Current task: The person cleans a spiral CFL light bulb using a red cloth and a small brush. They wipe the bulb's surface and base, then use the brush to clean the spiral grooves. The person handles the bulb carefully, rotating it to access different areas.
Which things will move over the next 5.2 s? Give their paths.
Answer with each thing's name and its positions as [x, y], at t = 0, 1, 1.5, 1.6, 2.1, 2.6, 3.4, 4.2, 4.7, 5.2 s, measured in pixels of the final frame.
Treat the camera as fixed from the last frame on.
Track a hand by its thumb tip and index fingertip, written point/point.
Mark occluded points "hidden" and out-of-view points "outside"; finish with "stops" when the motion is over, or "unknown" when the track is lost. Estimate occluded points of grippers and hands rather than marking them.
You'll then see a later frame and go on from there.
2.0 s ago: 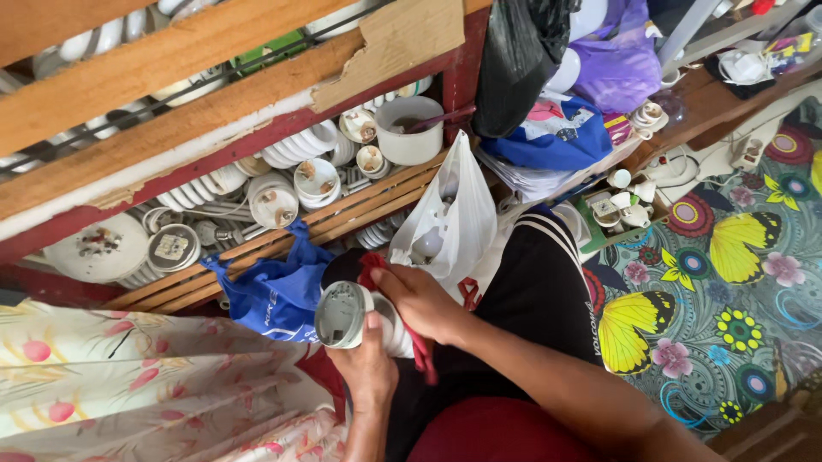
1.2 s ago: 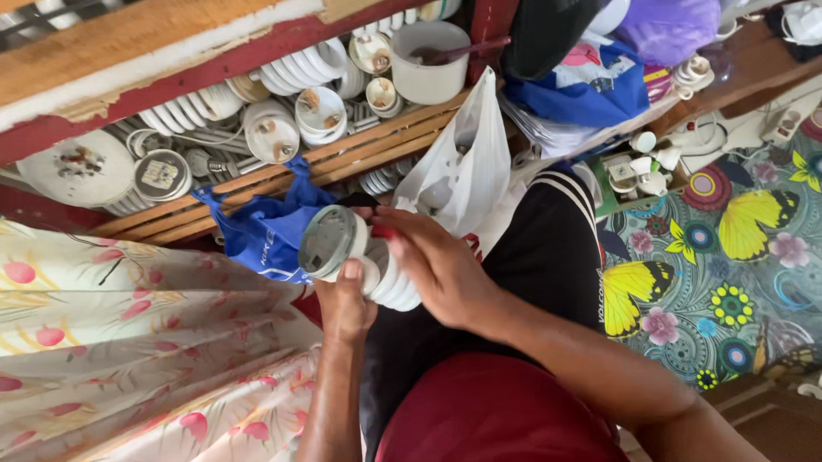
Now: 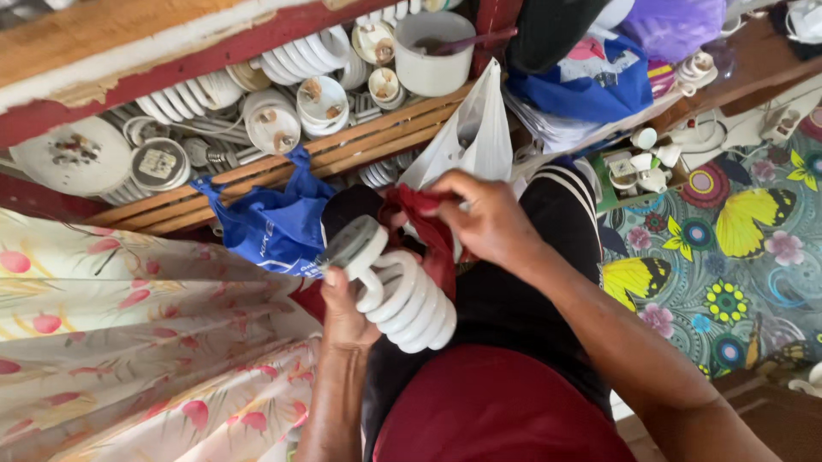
white spiral CFL bulb with open round grey base: [393, 290] [374, 290] [365, 233] [362, 218] [396, 224] [400, 222] [420, 222] [407, 261] [413, 251] [425, 270]
red cloth: [428, 231] [439, 229] [395, 362] [363, 361] [399, 286] [395, 285] [403, 255] [371, 261] [362, 243] [382, 287]
left hand: [337, 247]/[381, 266] [288, 259]/[355, 231] [330, 224]/[361, 203] [328, 225]/[357, 206] [324, 229]/[343, 220] [313, 227]/[328, 225] [432, 281]/[389, 227] [378, 230]/[392, 234] [360, 233]/[373, 226] [393, 249]/[412, 252]
right hand: [432, 209]/[426, 200] [415, 216]/[405, 186] [366, 347]/[330, 310] [351, 333]/[315, 300] [417, 196]/[402, 182] [393, 232]/[407, 211] [401, 241]/[409, 159] [393, 250]/[388, 199] [417, 251]/[430, 199] [427, 252]/[415, 206]

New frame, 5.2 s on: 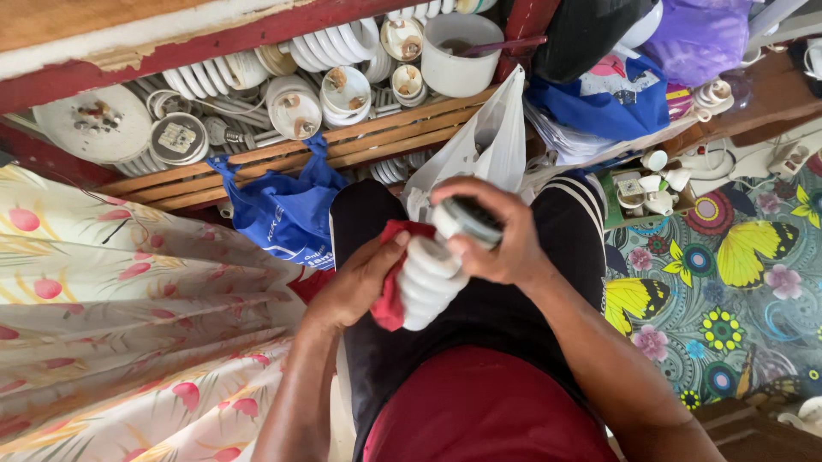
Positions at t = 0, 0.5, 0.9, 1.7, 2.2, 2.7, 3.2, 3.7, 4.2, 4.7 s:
white spiral CFL bulb with open round grey base: [438, 262] [431, 263] [413, 223] [419, 223] [422, 217] [412, 221] [407, 230] [418, 228] [426, 208] [402, 230]
red cloth: [392, 276] [387, 281] [390, 261] [395, 254] [395, 241] [382, 239] [373, 215] [381, 236] [397, 239] [374, 240]
left hand: [407, 240]/[424, 244] [418, 240]/[425, 234] [376, 202]/[396, 186] [373, 229]/[376, 200] [357, 229]/[362, 206] [368, 218]/[375, 202] [367, 210]/[377, 207] [387, 253]/[391, 239] [388, 230]/[394, 227] [379, 232]/[405, 227]
right hand: [445, 243]/[435, 196] [429, 215]/[420, 175] [401, 262]/[430, 195] [427, 239]/[438, 193] [412, 259]/[433, 192] [404, 260]/[431, 188] [418, 237]/[433, 191] [428, 233]/[430, 191] [410, 239]/[439, 179] [405, 279]/[423, 199]

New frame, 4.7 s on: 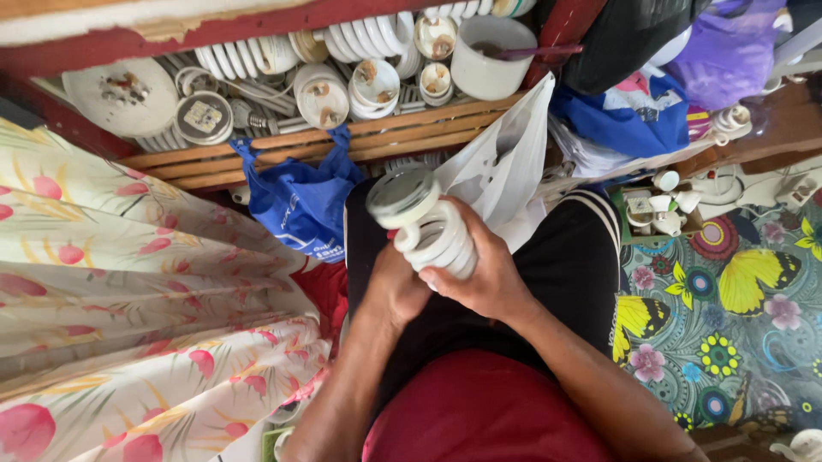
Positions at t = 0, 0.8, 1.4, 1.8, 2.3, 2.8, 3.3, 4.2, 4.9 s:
white spiral CFL bulb with open round grey base: [425, 228] [428, 217] [445, 221] [415, 211] [393, 194] [412, 192] [400, 206] [415, 251] [276, 193]
red cloth: [393, 236] [392, 235] [405, 240] [382, 232] [381, 238] [383, 235] [341, 221] [392, 228] [287, 203]
left hand: [399, 229]/[425, 226] [393, 224]/[418, 222] [404, 227]/[430, 224] [385, 237]/[405, 221] [394, 243]/[396, 222] [402, 242]/[418, 246] [358, 223]/[371, 216] [399, 235]/[410, 228] [288, 182]/[302, 174]
right hand: [424, 277]/[448, 199] [432, 255]/[456, 181] [445, 243]/[453, 194] [414, 240]/[434, 181] [413, 185]/[421, 173] [414, 203]/[454, 178] [482, 203]/[497, 142] [435, 271]/[467, 219] [338, 229]/[350, 169]

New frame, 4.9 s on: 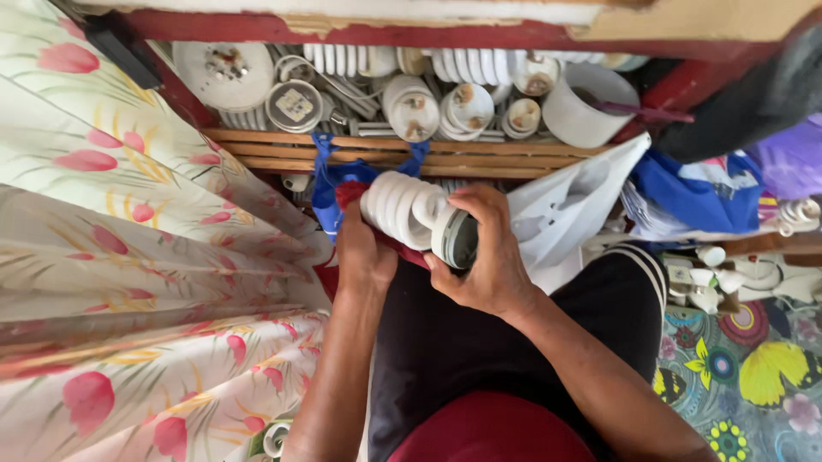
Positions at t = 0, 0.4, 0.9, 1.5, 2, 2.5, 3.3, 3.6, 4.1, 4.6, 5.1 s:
white spiral CFL bulb with open round grey base: [419, 216] [369, 114] [363, 111] [351, 103] stops
red cloth: [360, 205] [340, 161] [334, 149] [314, 137] [307, 139] [290, 107] [300, 119] [306, 124] [321, 118] [320, 106] [309, 116]
white spiral CFL bulb with screw base and handwriting: hidden hidden hidden hidden hidden hidden [362, 69] [372, 74] [375, 80] [395, 104] [423, 122]
left hand: [366, 185]/[380, 179] [335, 143]/[341, 143] [339, 138]/[345, 142] [324, 134]/[335, 145] [314, 139]/[320, 129] [293, 102]/[306, 92] [312, 112]/[321, 107] [327, 124]/[323, 117] [346, 119]/[336, 108] [343, 108]/[336, 96] [325, 121]/[331, 116]
right hand: [428, 249]/[458, 194] [358, 141]/[386, 84] [350, 136]/[357, 86] [345, 144]/[343, 67] [323, 74]/[326, 65] [325, 105]/[322, 89] [372, 75]/[376, 72] [382, 93]/[382, 79] [382, 101]/[388, 94] [407, 142]/[422, 142] [450, 162]/[465, 156]

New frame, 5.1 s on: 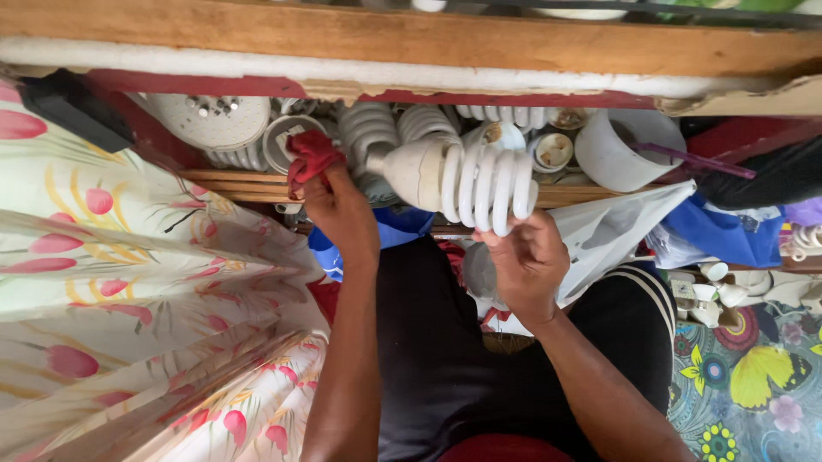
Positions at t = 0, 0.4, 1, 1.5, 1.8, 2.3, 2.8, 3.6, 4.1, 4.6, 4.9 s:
red cloth: [313, 159] [294, 176] [360, 266] [394, 278] [425, 289] [459, 295] [469, 305] [456, 263] [483, 274] [475, 300] [482, 306]
white spiral CFL bulb with screw base and handwriting: [456, 181] [456, 196] [434, 240] [464, 256] [504, 267] [541, 279] [541, 281] [527, 284] [533, 276] [514, 283] [530, 280]
left hand: [332, 165]/[339, 158] [308, 175]/[321, 185] [338, 261]/[363, 232] [358, 263]/[413, 240] [392, 264]/[446, 250] [453, 288]/[485, 272] [458, 300]/[493, 283] [492, 265]/[485, 240] [504, 250]/[527, 237] [463, 261]/[492, 239] [463, 268]/[496, 247]
right hand: [489, 231]/[506, 224] [514, 230]/[513, 213] [499, 255]/[491, 254] [529, 249]/[517, 250] [556, 277]/[553, 264] [595, 281]/[573, 278] [606, 282]/[584, 281] [586, 296]/[561, 319] [551, 322]/[560, 293] [554, 319]/[522, 294] [569, 318]/[527, 305]

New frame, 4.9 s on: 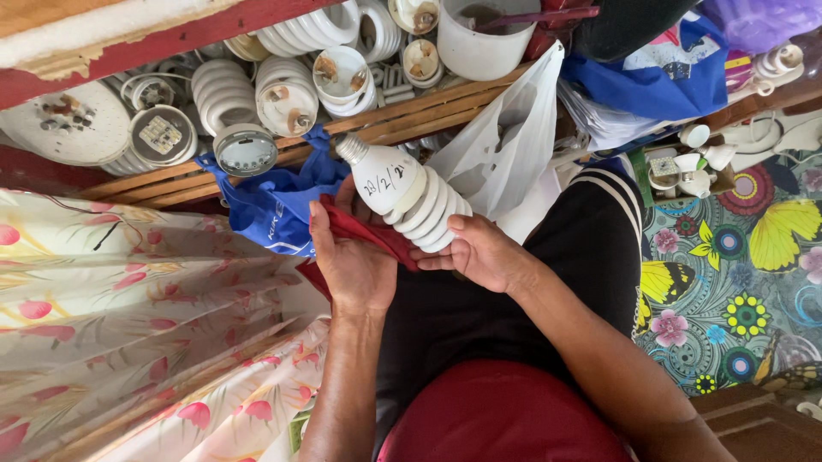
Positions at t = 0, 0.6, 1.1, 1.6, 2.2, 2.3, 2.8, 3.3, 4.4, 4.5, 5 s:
red cloth: [362, 232] [360, 232] [362, 224] [424, 226] stops
white spiral CFL bulb with screw base and handwriting: [406, 195] [421, 188] [473, 133] [428, 184] [428, 99] [444, 83] [438, 86] [433, 91] [431, 83] [434, 79] [437, 91]
small purple toothbrush: [545, 17] [545, 17] [545, 17] [545, 17] [509, 11] [504, 9] hidden hidden [461, 120] [506, 86] [464, 132]
left hand: [311, 200]/[352, 172] [304, 211]/[354, 183] [347, 239]/[349, 232] [361, 232]/[359, 211] [399, 54]/[430, 79] [413, 22]/[441, 66] [409, 53]/[437, 65] [402, 64]/[439, 69] [391, 45]/[415, 60] [402, 41]/[420, 56] [400, 56]/[417, 72]
right hand: [447, 220]/[417, 220] [473, 212]/[435, 225] [516, 177]/[479, 162] [463, 224]/[467, 177] [520, 17]/[515, 18] [524, 15]/[519, 18] [513, 12]/[512, 8] [540, 38]/[553, 47] [517, 147]/[490, 120] [537, 120]/[517, 84] [516, 161]/[490, 141]

